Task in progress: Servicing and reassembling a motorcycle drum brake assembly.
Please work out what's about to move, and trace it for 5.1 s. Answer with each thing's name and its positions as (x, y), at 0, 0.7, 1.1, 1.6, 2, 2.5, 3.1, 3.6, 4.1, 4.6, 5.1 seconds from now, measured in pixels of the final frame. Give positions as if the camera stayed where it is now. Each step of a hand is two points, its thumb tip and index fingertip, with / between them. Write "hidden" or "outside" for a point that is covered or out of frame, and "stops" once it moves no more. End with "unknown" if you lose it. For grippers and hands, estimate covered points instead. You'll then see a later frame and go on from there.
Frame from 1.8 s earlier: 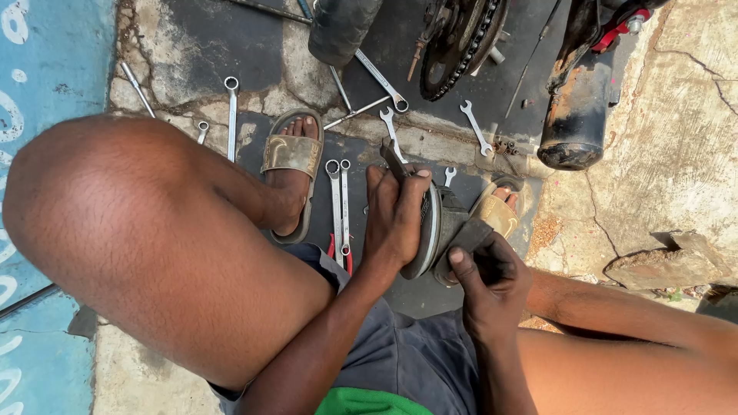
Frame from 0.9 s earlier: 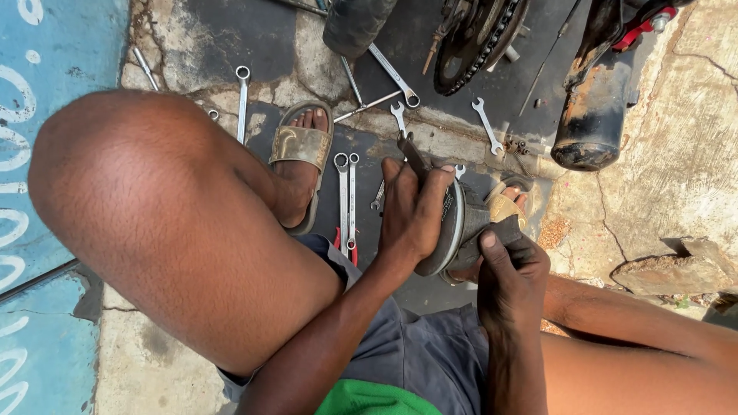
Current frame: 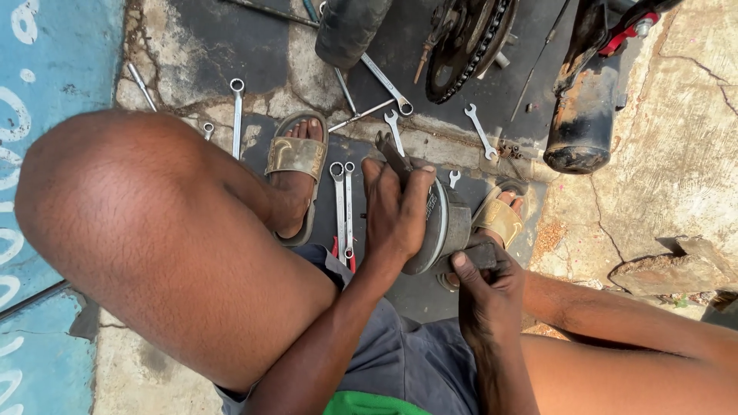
round metal drum brake panel with shoes: (441, 228) (440, 232) (444, 235) (450, 237) (448, 241) (452, 248) (447, 244) (445, 236) (440, 230) stops
dark strip of sandpaper: (480, 256) (480, 256) (492, 266) (514, 247) (513, 246) (521, 254) (500, 272) (492, 270) (489, 266) (540, 269) (513, 240)
left hand: (429, 170)/(427, 181) (427, 172)/(428, 193) (433, 176)/(441, 203) (442, 176)/(438, 193) (443, 180)/(458, 198) (448, 188)/(458, 214) (440, 185)/(456, 209) (432, 177)/(466, 209) (424, 173)/(459, 205) (426, 175)/(464, 202) (424, 171)/(469, 198)
right hand: (458, 253)/(464, 240) (463, 252)/(466, 244) (470, 266)/(473, 266) (490, 229)/(491, 249) (492, 229)/(493, 246) (502, 233)/(493, 257) (476, 254)/(484, 283) (463, 254)/(475, 282) (460, 251)/(470, 266) (506, 248)/(526, 261) (518, 234)/(521, 224)

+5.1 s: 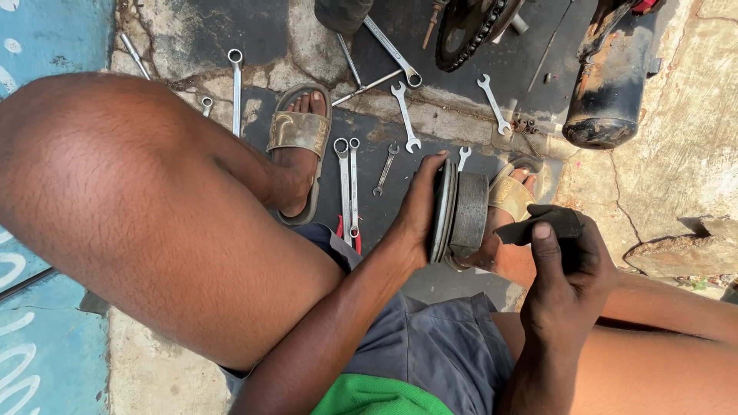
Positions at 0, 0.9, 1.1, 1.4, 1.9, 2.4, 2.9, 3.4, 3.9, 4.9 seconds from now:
round metal drum brake panel with shoes: (458, 213) (454, 215) (458, 224) (463, 231) (455, 235) (459, 249) stops
dark strip of sandpaper: (533, 228) hidden hidden hidden hidden hidden hidden hidden hidden (497, 252)
left hand: (438, 154)/(486, 184) (448, 153)/(450, 176) (473, 174)/(448, 179) (487, 184)/(449, 187) (474, 174)/(469, 195) (487, 187)/(488, 212) (482, 194)/(477, 225) (481, 193)/(483, 229) (474, 189)/(481, 218) (481, 194)/(485, 225)
right hand: (539, 222)/(543, 211) (460, 241)/(486, 192) (469, 233)/(492, 170) (423, 309)/(493, 187) (494, 258)/(494, 218) (476, 289)/(483, 270) (504, 253)/(500, 248) (503, 258)/(498, 252) (473, 281)/(479, 278) (498, 280)/(506, 266)

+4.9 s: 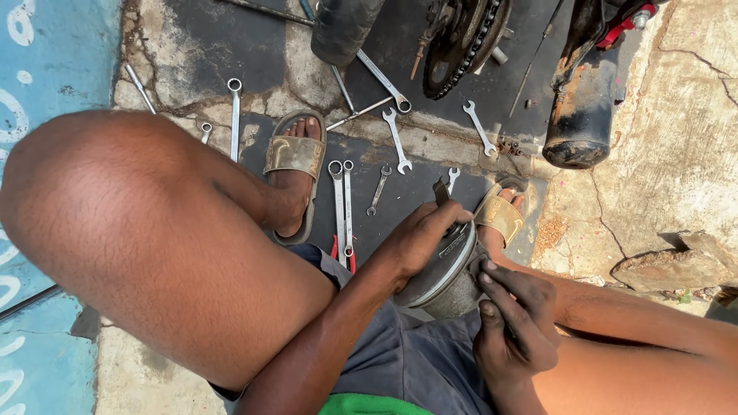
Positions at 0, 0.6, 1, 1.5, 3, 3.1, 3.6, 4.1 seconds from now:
round metal drum brake panel with shoes: (445, 269) (450, 274) (470, 306) (452, 291) (426, 233) (416, 230) (428, 230) (440, 232)
dark strip of sandpaper: (477, 265) (551, 269) (528, 265) hidden hidden hidden hidden hidden
left hand: (462, 211)/(469, 239) (465, 212)/(450, 230) (489, 228)/(469, 247) (485, 228)/(453, 233) (449, 176)/(424, 170) (439, 178)/(413, 204) (452, 183)/(414, 184) (453, 179)/(434, 201)
right hand: (479, 291)/(487, 278) (578, 278)/(563, 258) (554, 265)/(551, 252) (482, 310)/(486, 302) (468, 245)/(462, 212) (458, 248)/(452, 213) (472, 234)/(465, 208) (473, 229)/(468, 202)

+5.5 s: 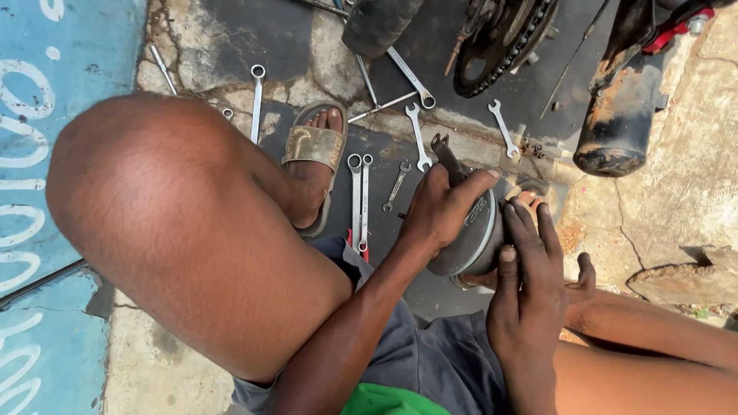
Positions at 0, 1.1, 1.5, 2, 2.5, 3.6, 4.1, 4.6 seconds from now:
round metal drum brake panel with shoes: (470, 233) (464, 228) (466, 226) (472, 234) (468, 232) (461, 226) (460, 215) (455, 221)
left hand: (489, 176)/(470, 198) (481, 171)/(469, 194) (484, 174)/(465, 208) (486, 178)/(475, 206) (488, 180)/(474, 208) (487, 173)/(472, 193) (480, 157)/(459, 185) (466, 161)/(465, 186)
right hand: (509, 246)/(509, 212) (505, 250)/(503, 214) (502, 266)/(500, 231) (525, 263)/(521, 230) (493, 246)/(499, 211) (487, 251)/(494, 216) (502, 240)/(492, 211) (499, 245)/(497, 211)

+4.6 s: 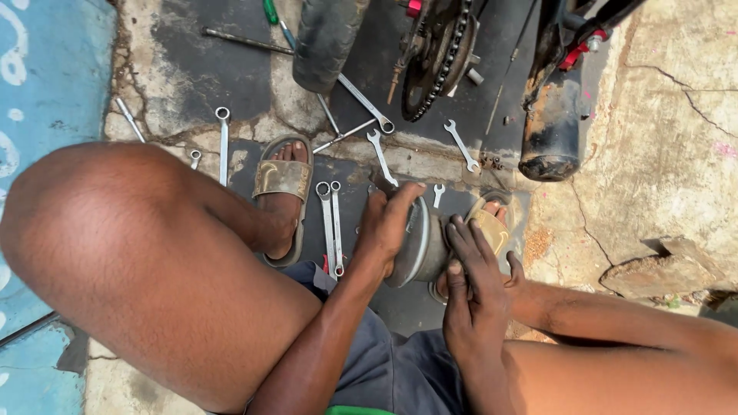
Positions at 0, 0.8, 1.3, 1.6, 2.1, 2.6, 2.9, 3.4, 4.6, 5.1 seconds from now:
left hand: (418, 186)/(422, 208) (427, 194)/(432, 216) (431, 193)/(423, 217) (410, 182)/(415, 201) (421, 186)/(420, 207) (428, 192)/(425, 224) (429, 194)/(426, 222) (437, 198)/(425, 225) (432, 200)/(425, 231) (420, 181)/(424, 213)
right hand: (453, 261)/(449, 229) (455, 272)/(458, 235) (455, 250)/(453, 220) (471, 271)/(472, 233) (451, 275)/(457, 238) (449, 245)/(446, 213) (450, 254)/(445, 220) (456, 246)/(450, 216) (447, 275)/(446, 238) (437, 276)/(437, 241)

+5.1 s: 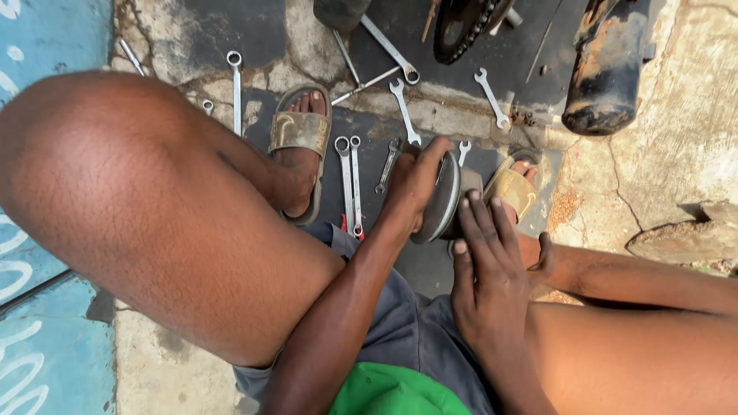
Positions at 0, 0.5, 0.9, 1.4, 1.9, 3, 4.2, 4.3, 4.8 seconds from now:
round metal drum brake panel with shoes: (446, 199) (436, 195) (437, 207) (432, 189) (436, 207) (443, 187) (447, 190) (463, 206) (439, 179)
left hand: (447, 142)/(449, 177) (433, 141)/(433, 176) (438, 154)/(436, 186) (422, 139)/(435, 164) (430, 162)/(437, 186) (443, 138)/(446, 152) (469, 150)/(454, 179) (482, 160)/(465, 185) (446, 126)/(450, 154)
right hand: (464, 241)/(465, 205) (458, 240)/(458, 205) (461, 220)/(461, 189) (450, 221)/(445, 188) (454, 232)/(455, 199) (466, 213)/(470, 183) (487, 211)/(484, 186) (496, 199)/(489, 180) (501, 222)/(500, 197)

